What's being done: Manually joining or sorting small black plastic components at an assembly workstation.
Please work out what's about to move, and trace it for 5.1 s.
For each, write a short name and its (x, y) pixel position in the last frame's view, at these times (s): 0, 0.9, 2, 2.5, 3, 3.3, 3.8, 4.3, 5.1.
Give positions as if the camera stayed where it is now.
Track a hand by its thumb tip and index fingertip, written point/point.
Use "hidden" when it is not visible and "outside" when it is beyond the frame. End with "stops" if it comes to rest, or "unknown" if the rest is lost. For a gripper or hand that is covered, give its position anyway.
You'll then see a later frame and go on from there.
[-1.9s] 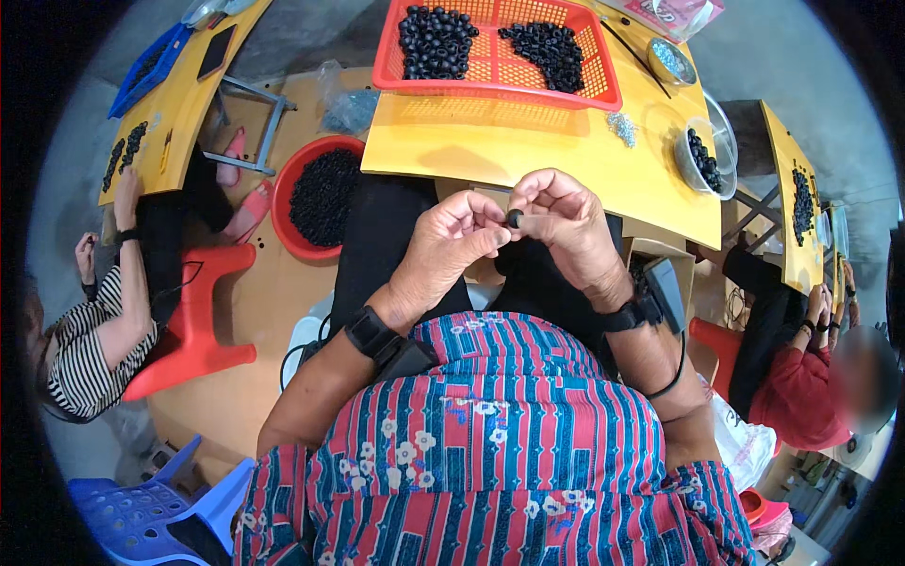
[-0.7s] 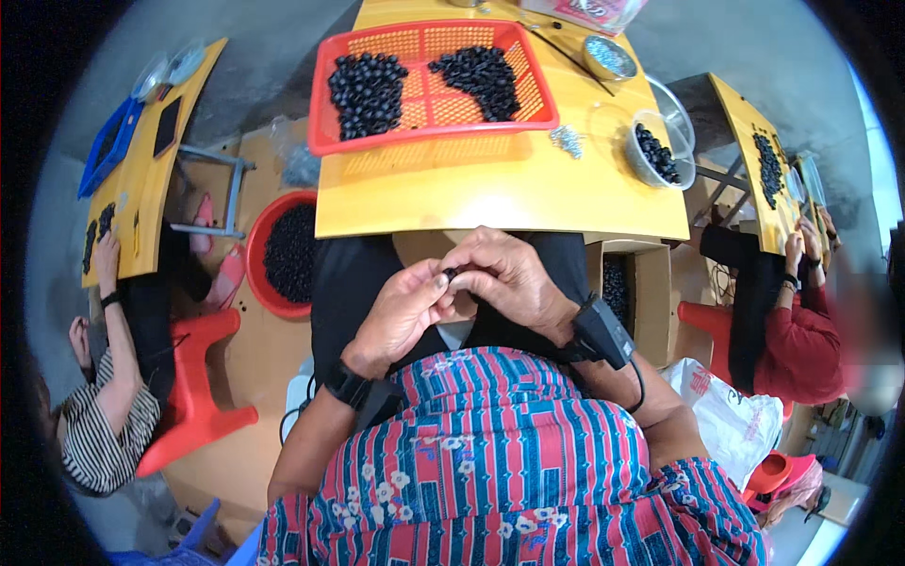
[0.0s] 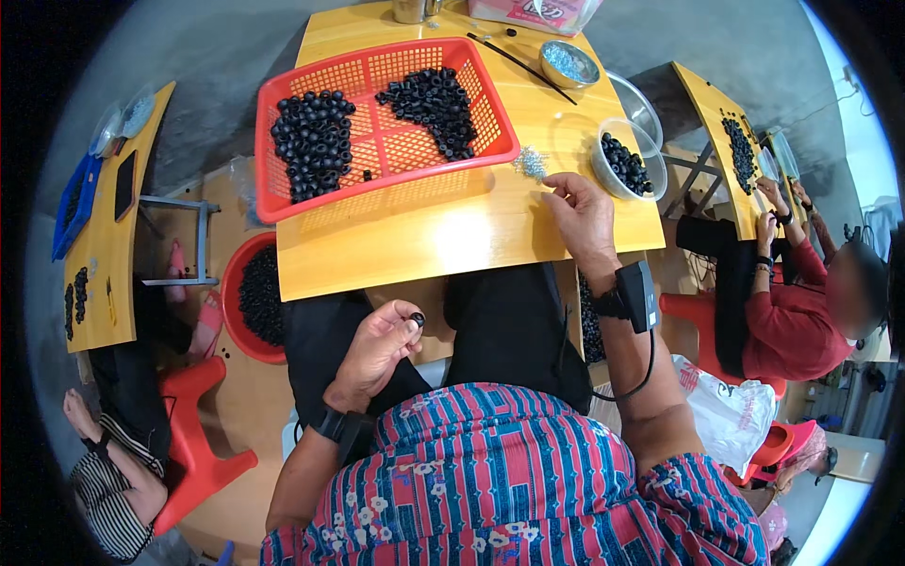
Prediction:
small metal spring: hidden hidden hidden hidden (511, 225) (432, 313) (432, 321) hidden hidden
left hand: (412, 324)/(416, 317) (411, 324)/(416, 319) (410, 324)/(415, 317) (410, 318)/(414, 315) (416, 319)/(419, 309) (420, 324)/(423, 313) (428, 329)/(427, 321) stops
right hand: (543, 195)/(547, 187) (550, 202)/(555, 189) (504, 205)/(506, 202) (525, 212)/(519, 198) (516, 234)/(509, 217) (447, 312)/(433, 286) (435, 315)/(424, 290) (426, 316)/(420, 294) (429, 255)/(419, 248)

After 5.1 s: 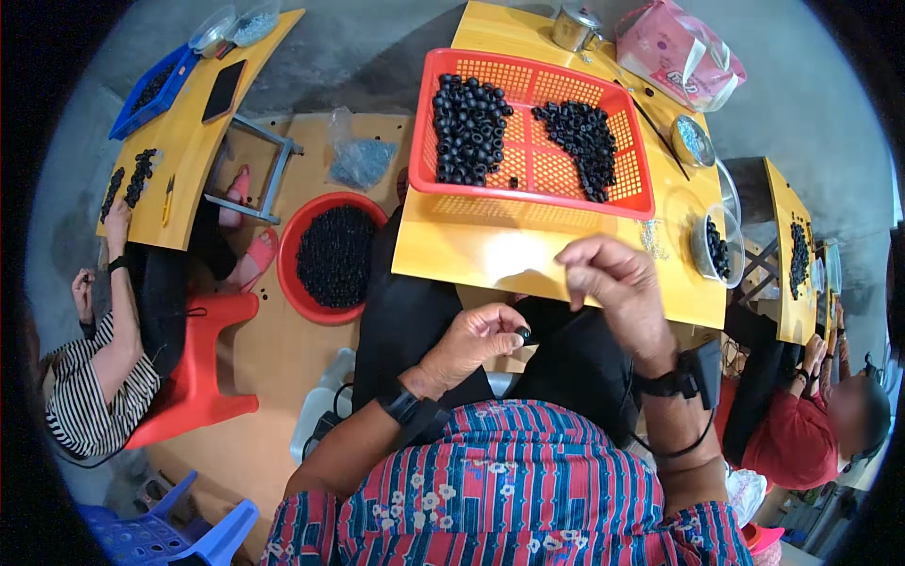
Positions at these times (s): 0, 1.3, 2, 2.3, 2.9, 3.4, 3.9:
black rounded plastic shell: (522, 334) (517, 325) (521, 336) (537, 363) (536, 371) (533, 366) (528, 359)
small black plastic insert: hidden (576, 223) (589, 345) (581, 365) (553, 373) (548, 365) (541, 357)
left hand: (520, 340)/(524, 329) (516, 332)/(520, 323) (515, 340)/(519, 332) (530, 369)/(534, 358) (530, 382)/(535, 363) (530, 378)/(530, 361) (528, 368)/(526, 357)
right hand: (570, 272)/(562, 262) (577, 235)/(578, 218) (592, 355)/(592, 334) (587, 372)/(589, 353) (564, 377)/(561, 362) (558, 371)/(558, 357) (551, 364)/(551, 351)

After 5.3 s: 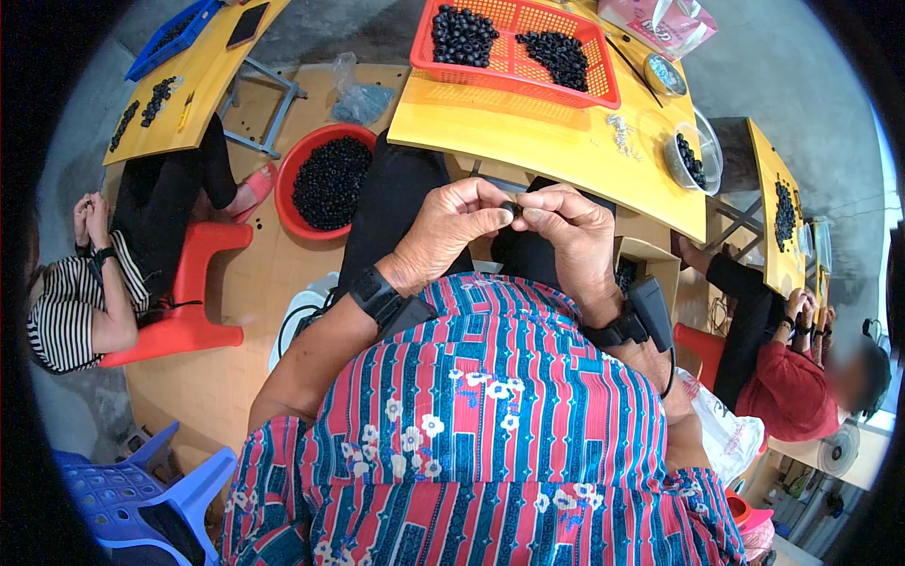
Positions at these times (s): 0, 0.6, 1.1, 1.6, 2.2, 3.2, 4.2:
right hand: (529, 212)/(524, 200) (529, 215)/(515, 203) (527, 214)/(517, 199) (531, 211)/(516, 196) (520, 218)/(509, 204) (529, 213)/(510, 233) (521, 205)/(505, 227)

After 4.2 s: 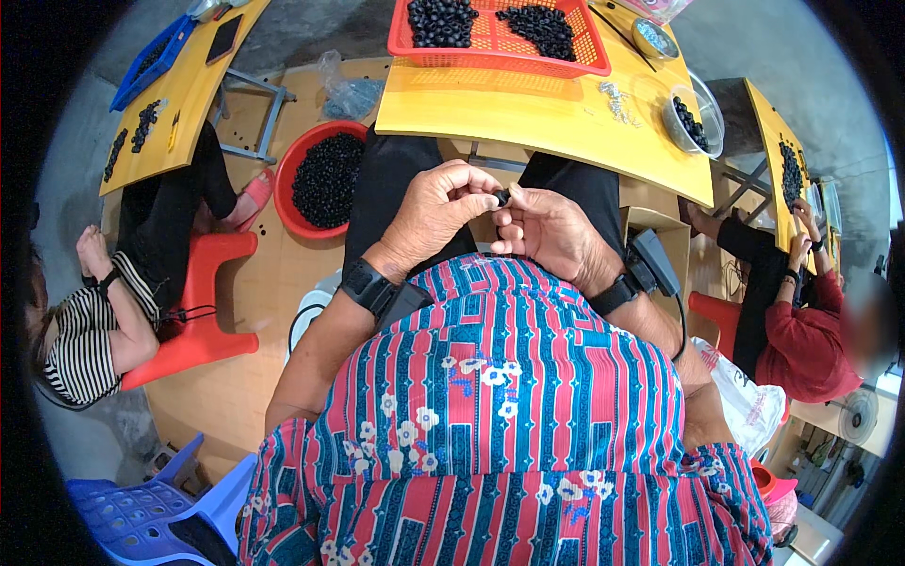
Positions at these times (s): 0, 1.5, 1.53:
left hand: (491, 202)/(494, 193) (507, 196)/(514, 173) (509, 196)/(515, 171)

